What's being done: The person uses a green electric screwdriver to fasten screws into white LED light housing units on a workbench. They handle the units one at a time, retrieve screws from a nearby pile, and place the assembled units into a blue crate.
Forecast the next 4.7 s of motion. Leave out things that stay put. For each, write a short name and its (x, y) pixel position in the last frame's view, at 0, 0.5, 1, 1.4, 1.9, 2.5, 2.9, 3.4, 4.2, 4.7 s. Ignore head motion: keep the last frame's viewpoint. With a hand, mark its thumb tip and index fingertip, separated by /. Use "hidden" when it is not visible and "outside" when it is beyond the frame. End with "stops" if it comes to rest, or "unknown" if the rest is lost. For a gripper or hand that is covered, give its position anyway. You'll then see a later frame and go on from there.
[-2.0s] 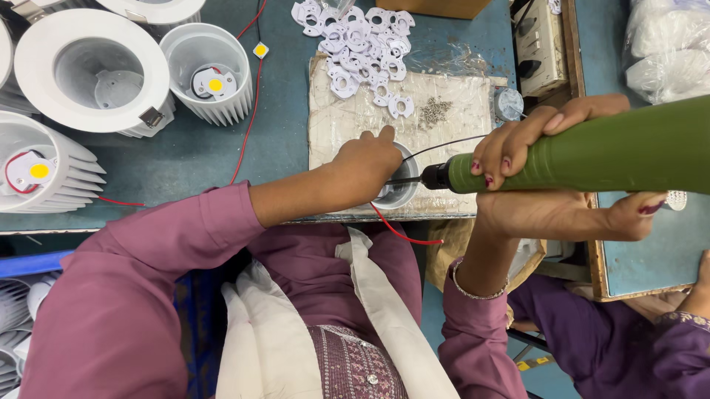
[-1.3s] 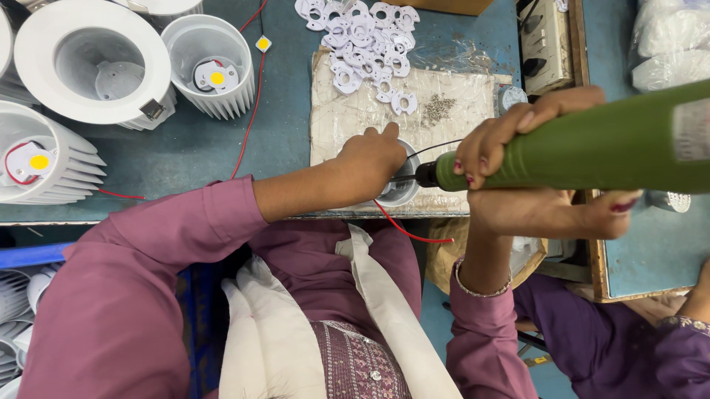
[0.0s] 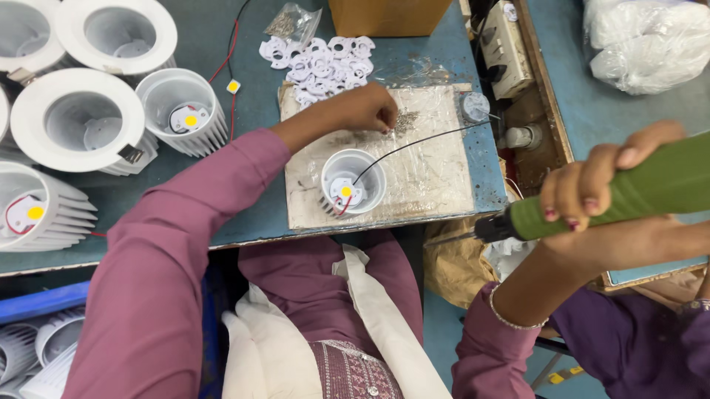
green electric screwdriver: (632, 186) (639, 179) (614, 117) (616, 107) (612, 98) (611, 95) (621, 92) (623, 153) (557, 175) (556, 159)
left hand: (390, 130)/(394, 125) (388, 141)/(390, 138) (395, 164)/(396, 155) (402, 167)/(410, 149) (396, 170)/(406, 155) (398, 172)/(407, 160) (397, 159)/(412, 146) (314, 151)/(336, 121) (348, 225)/(321, 134) (357, 231)/(322, 140)
right hand: outside/(627, 174) outside/(589, 190) (639, 154)/(561, 115) (638, 142)/(554, 105) (637, 133)/(555, 95) (640, 126)/(553, 98) (648, 129)/(562, 92) (700, 191)/(617, 142) (658, 160)/(614, 178) (653, 135)/(605, 149)

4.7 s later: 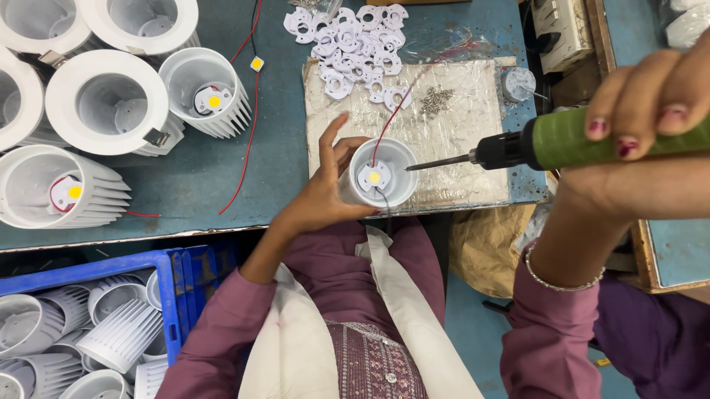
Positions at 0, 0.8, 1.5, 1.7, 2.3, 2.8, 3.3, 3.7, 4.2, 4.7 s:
green electric screwdriver: (610, 136) (594, 117) (590, 114) (577, 108) (562, 95) (549, 91) (547, 91) (539, 88) (528, 83) (525, 76)
left hand: (378, 212)/(343, 115) (372, 180)/(364, 149) (374, 181)/(371, 162) (372, 180)/(374, 169) (368, 183)/(376, 170) (368, 182)/(375, 168) stops
right hand: outside/(675, 125) outside/(606, 80) outside/(591, 79) (703, 144)/(569, 83) (684, 134)/(544, 85) (662, 140)/(529, 79) (660, 146)/(526, 81) (642, 130)/(509, 81) (580, 132)/(472, 90) (579, 114)/(467, 83)

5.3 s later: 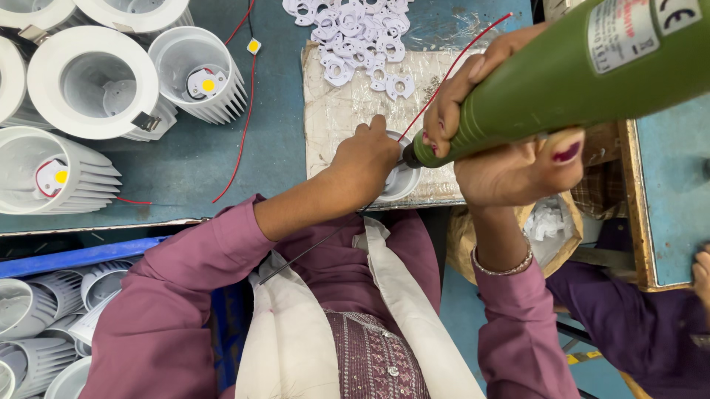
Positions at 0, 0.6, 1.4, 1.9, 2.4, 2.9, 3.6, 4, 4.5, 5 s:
green electric screwdriver: (555, 83) (544, 75) (555, 80) (546, 77) (550, 74) (532, 69) (520, 69) (539, 68) (564, 83) (556, 85)
left hand: (373, 172)/(383, 159) (374, 170)/(386, 162) (371, 174)/(381, 162) (372, 173)/(382, 159) (374, 174)/(383, 162) (382, 169)/(398, 157) (382, 166)/(400, 159) (378, 171)/(394, 156) (374, 176)/(384, 163) (374, 178)/(386, 164)
right hand: (583, 149)/(477, 80) (567, 138)/(468, 76) (620, 144)/(491, 90) (600, 140)/(481, 82) (607, 138)/(477, 78) (556, 149)/(460, 77) (550, 139)/(454, 68) (567, 125)/(465, 68) (561, 150)/(491, 74) (543, 159)/(477, 83)

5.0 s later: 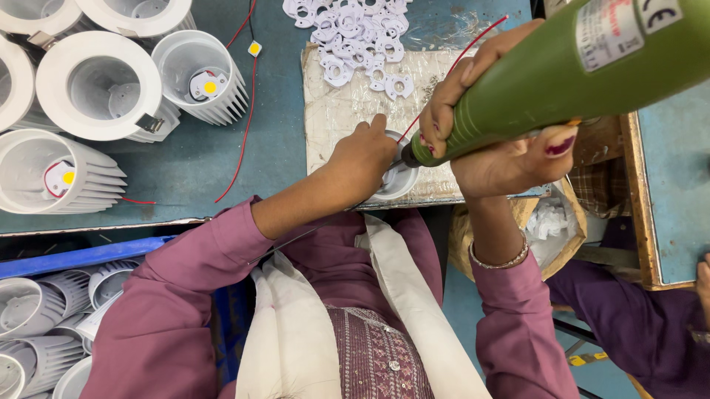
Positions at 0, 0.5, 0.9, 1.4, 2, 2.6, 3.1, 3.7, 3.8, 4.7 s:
green electric screwdriver: (544, 80) (547, 80) (532, 83) (534, 77) (521, 63) (542, 62) (571, 73) (564, 85) (557, 88) (556, 64)
right hand: (531, 153)/(468, 79) (588, 154)/(475, 82) (561, 148)/(458, 85) (560, 162)/(459, 76) (559, 136)/(448, 74) (591, 124)/(482, 56) (659, 140)/(528, 55) (653, 140)/(518, 83) (635, 149)/(509, 82) (614, 119)/(484, 71)

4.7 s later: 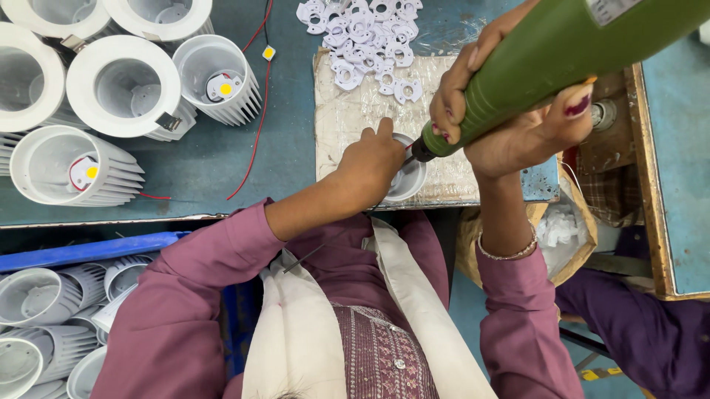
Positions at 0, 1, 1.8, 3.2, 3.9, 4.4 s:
green electric screwdriver: (544, 58) (628, 251) (620, 234) outside (701, 136) outside
white LED housing with red and black wires: (396, 167) (398, 172) (394, 168) (378, 167) stops
left hand: (377, 175)/(388, 161) (372, 177)/(384, 156) (382, 176)/(387, 154) (473, 148)/(485, 126) (560, 211)/(549, 209) (572, 237)/(572, 231)
right hand: (598, 108)/(477, 66) (653, 254)/(652, 258) (684, 214)/(662, 196) outside outside/(665, 146) outside/(680, 184)

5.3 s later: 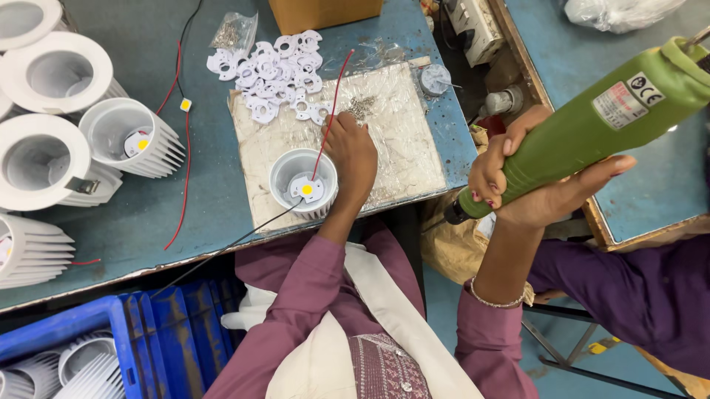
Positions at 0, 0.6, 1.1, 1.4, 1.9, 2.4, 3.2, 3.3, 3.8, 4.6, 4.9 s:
green electric screwdriver: (577, 135) (584, 147) (602, 152) (605, 149) (600, 148) (598, 155) (528, 66) (522, 63) (494, 52) (487, 53) (466, 76)
white LED housing with red and black wires: (304, 184) (304, 184) (304, 184) (304, 184) (304, 184) (304, 184) (308, 192) (305, 191) (305, 191) (318, 187) (319, 184)
left hand: (364, 127)/(351, 120) (399, 154)/(394, 155) (411, 240)/(414, 220) (409, 236)/(409, 214) (406, 239)/(403, 214) (381, 226)/(379, 201) (340, 189)/(326, 149) (327, 208)/(312, 168) (223, 172)/(207, 108) (322, 191)/(317, 179) (319, 180)/(322, 173)
right hand: (651, 169)/(518, 157) (660, 178)/(535, 161) outside/(565, 151) (708, 192)/(555, 156) (702, 190)/(551, 157) outside/(597, 120) (626, 108)/(476, 81) (613, 103)/(473, 73) (577, 80)/(455, 59) (553, 85)/(448, 72) (549, 96)/(454, 61)

